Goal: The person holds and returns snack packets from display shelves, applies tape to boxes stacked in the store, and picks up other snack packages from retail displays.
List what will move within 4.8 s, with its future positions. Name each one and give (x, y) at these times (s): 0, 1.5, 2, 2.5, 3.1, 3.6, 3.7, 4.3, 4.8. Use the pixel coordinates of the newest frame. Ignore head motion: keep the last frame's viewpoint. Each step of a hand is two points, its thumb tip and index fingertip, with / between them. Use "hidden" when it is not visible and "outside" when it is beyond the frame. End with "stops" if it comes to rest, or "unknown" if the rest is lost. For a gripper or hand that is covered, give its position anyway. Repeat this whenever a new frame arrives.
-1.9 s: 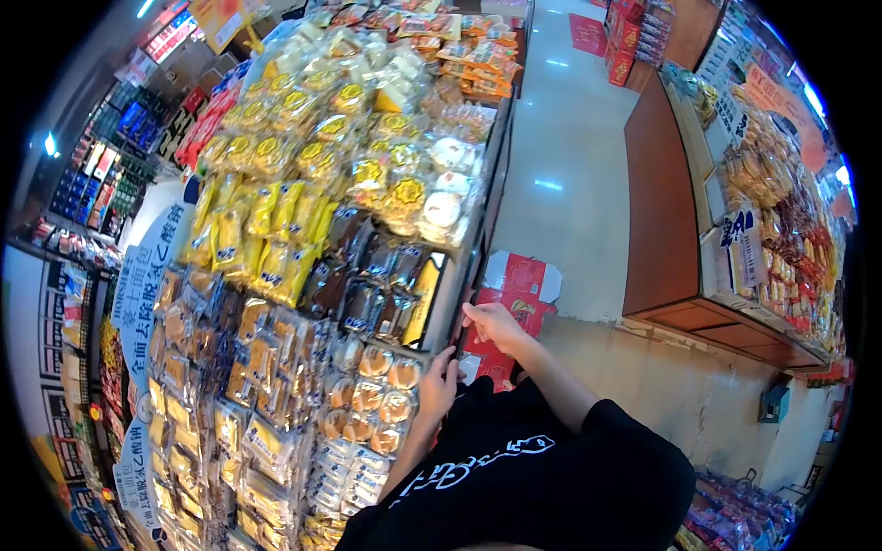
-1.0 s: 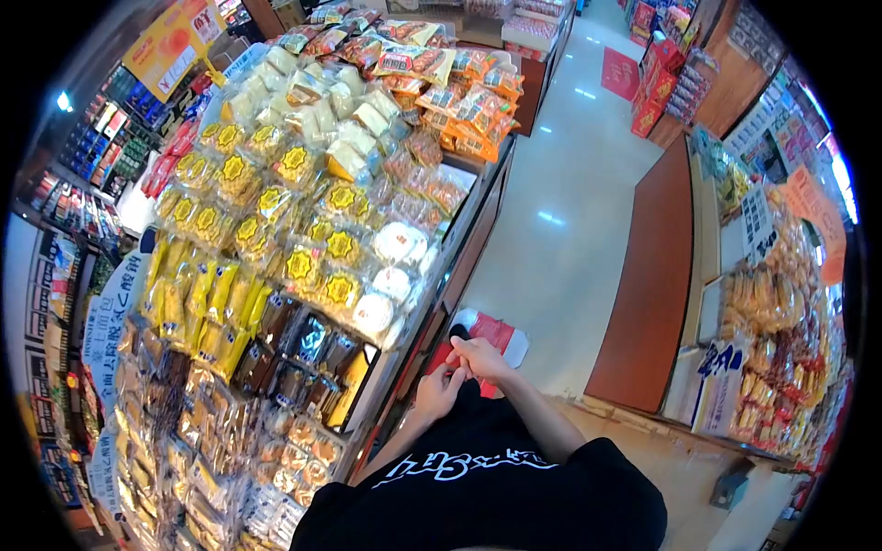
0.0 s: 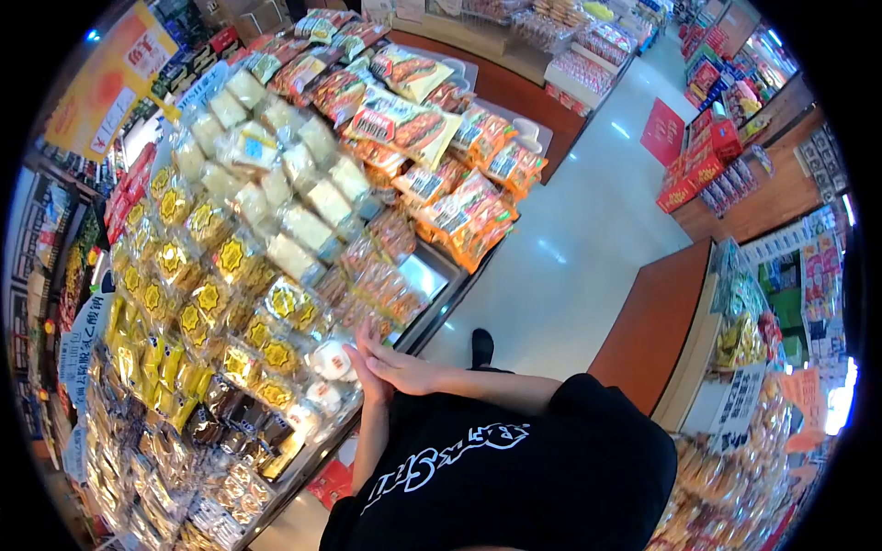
left hand: (345, 346)/(361, 322) (620, 251)/(616, 246) (655, 328)/(634, 303) (549, 463)/(513, 446) outside/(458, 539) (507, 525)/(496, 514) (518, 529)/(507, 524) outside (604, 486)/(618, 480)
right hand: (370, 363)/(359, 340) (588, 257)/(589, 244) (575, 304)/(564, 279) (495, 460)/(467, 442) (505, 538)/(480, 541) (509, 507)/(514, 495) (516, 511)/(520, 502) outside/(574, 543) (609, 466)/(609, 457)

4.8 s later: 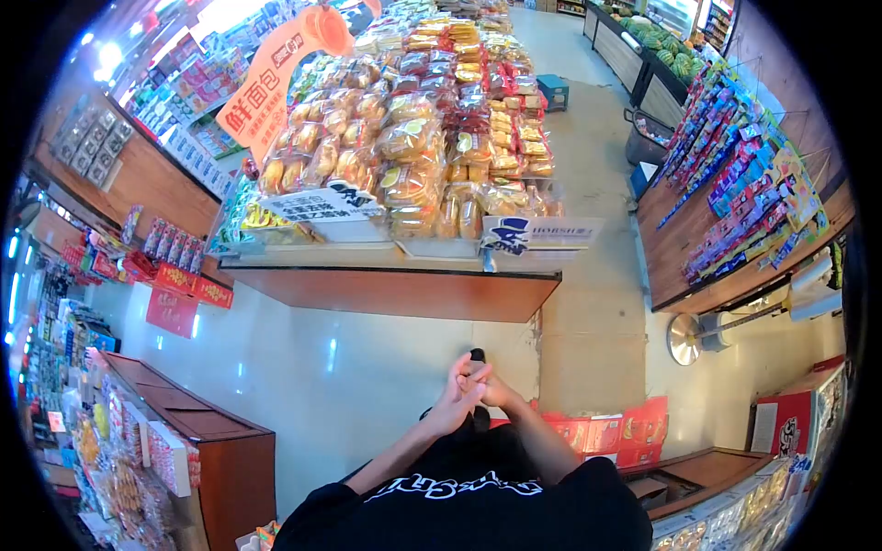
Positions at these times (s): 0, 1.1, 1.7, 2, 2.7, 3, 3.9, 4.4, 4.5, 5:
left hand: (480, 389)/(468, 356) (216, 362)/(203, 353) (177, 312)/(176, 311) (164, 292)/(167, 292) (142, 256)/(147, 254) (149, 229)/(153, 224) (191, 167)/(200, 164) (215, 135)/(222, 135) (223, 129)/(229, 129) (255, 89)/(259, 92)
right hand: (457, 384)/(450, 380) (223, 371)/(227, 353) (170, 316)/(175, 314) (163, 299)/(169, 298) (148, 260)/(150, 265) (159, 235)/(161, 236) (203, 170)/(208, 166) (222, 138)/(227, 137) (229, 130)/(233, 129) (260, 89)/(263, 89)

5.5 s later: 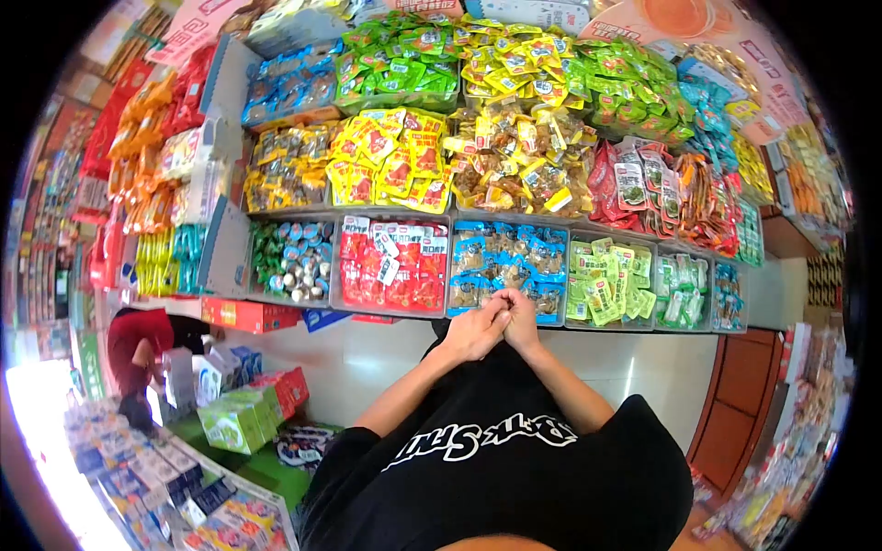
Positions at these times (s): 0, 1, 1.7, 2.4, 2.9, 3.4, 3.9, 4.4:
small snack cup with blue lid: hidden hidden hidden (295, 290) (401, 445) outside outside outside
left hand: (506, 314)/(500, 309) (471, 414)/(458, 422) (306, 314)/(306, 314) (291, 297)/(291, 288) (399, 455)/(405, 447) outside outside outside
right hand: (488, 301)/(493, 298) (457, 406)/(461, 397) (305, 327)/(312, 316) (296, 303)/(301, 296) (396, 442)/(404, 444) outside outside outside

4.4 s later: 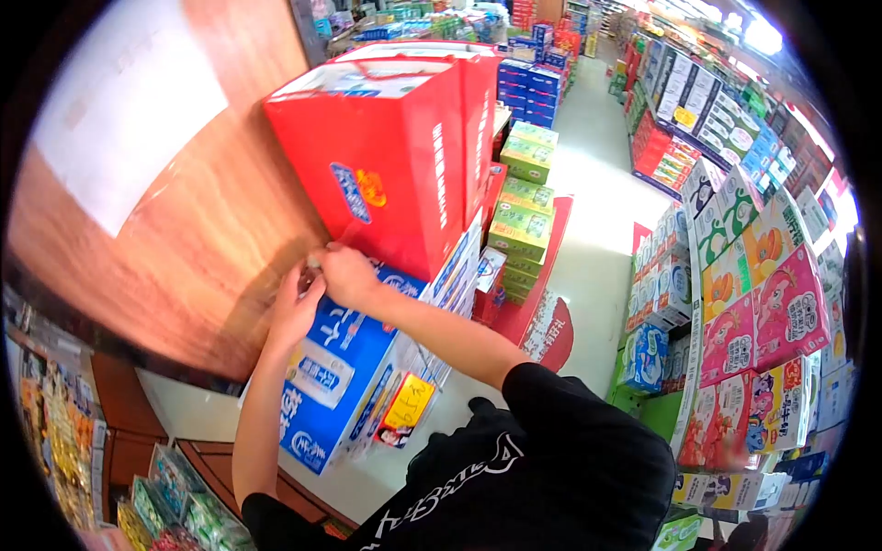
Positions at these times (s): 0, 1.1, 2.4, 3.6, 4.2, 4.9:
small snack cup with blue lid: (311, 267) (324, 242) stops
left hand: (320, 277)/(313, 258) (329, 278)/(324, 254) (334, 270)/(330, 252) (333, 273)/(331, 258) stops
right hand: (321, 276)/(321, 269) (336, 270)/(330, 241) (335, 267)/(327, 240) (333, 272)/(329, 251) stops

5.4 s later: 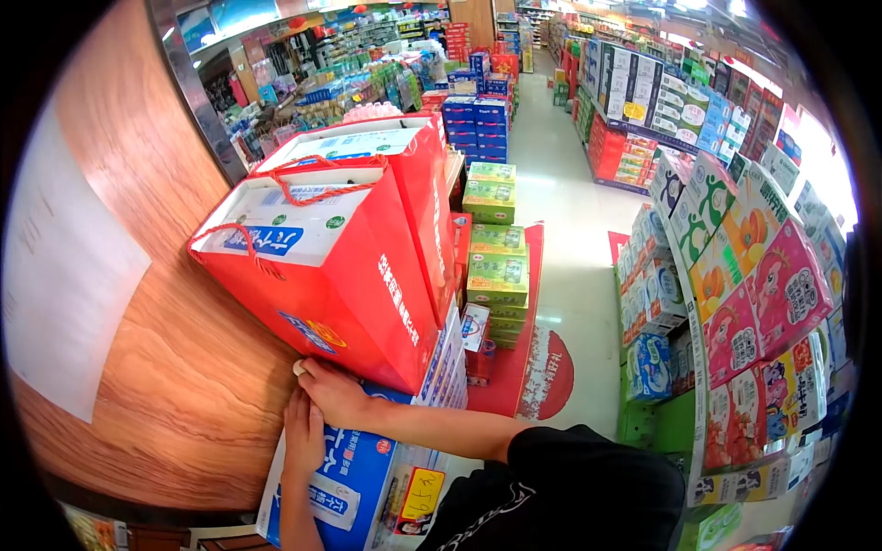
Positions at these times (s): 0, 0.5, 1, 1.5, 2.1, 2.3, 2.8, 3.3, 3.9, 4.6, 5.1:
small snack cup with blue lid: (300, 369) (299, 408) (560, 227) (644, 190) (345, 426) (314, 411) (271, 390) (290, 386) (292, 388) (291, 443) (292, 486)
left hand: (316, 406)/(308, 385) (311, 418)/(294, 395) (320, 427)/(305, 401) (317, 420)/(308, 402) (322, 426)/(309, 409) (324, 423)/(310, 408) (291, 407)/(277, 398) (304, 410)/(295, 396) (314, 411)/(301, 396) (305, 513)/(282, 499) outside
right hand: (316, 400)/(307, 383) (310, 410)/(293, 386) (558, 248)/(573, 209) (632, 206)/(664, 199) (364, 441)/(351, 425) (328, 418)/(315, 407) (286, 403)/(278, 392) (299, 389)/(293, 378) (295, 381)/(291, 381) (305, 380)/(296, 374) (293, 493)/(288, 481)

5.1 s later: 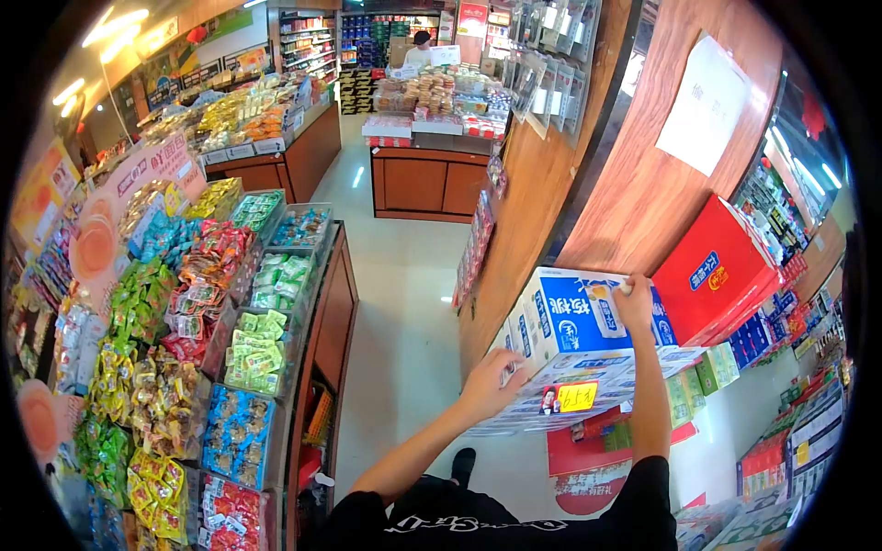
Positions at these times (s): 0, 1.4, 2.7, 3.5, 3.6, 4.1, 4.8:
small snack cup with blue lid: (626, 287) outside hidden hidden hidden hidden hidden
light green snack packet: hidden hidden hidden hidden hidden (260, 362) (252, 343)
left hand: (524, 374)/(520, 361) outside (303, 445)/(300, 453) (296, 369)/(295, 377) (288, 362)/(283, 366) (267, 368)/(257, 379) (259, 345)/(251, 344)
right hand: (618, 289)/(629, 283) outside (325, 456)/(323, 440) (294, 374)/(290, 364) (298, 371)/(296, 360) (271, 360)/(270, 352) (266, 344)/(268, 347)

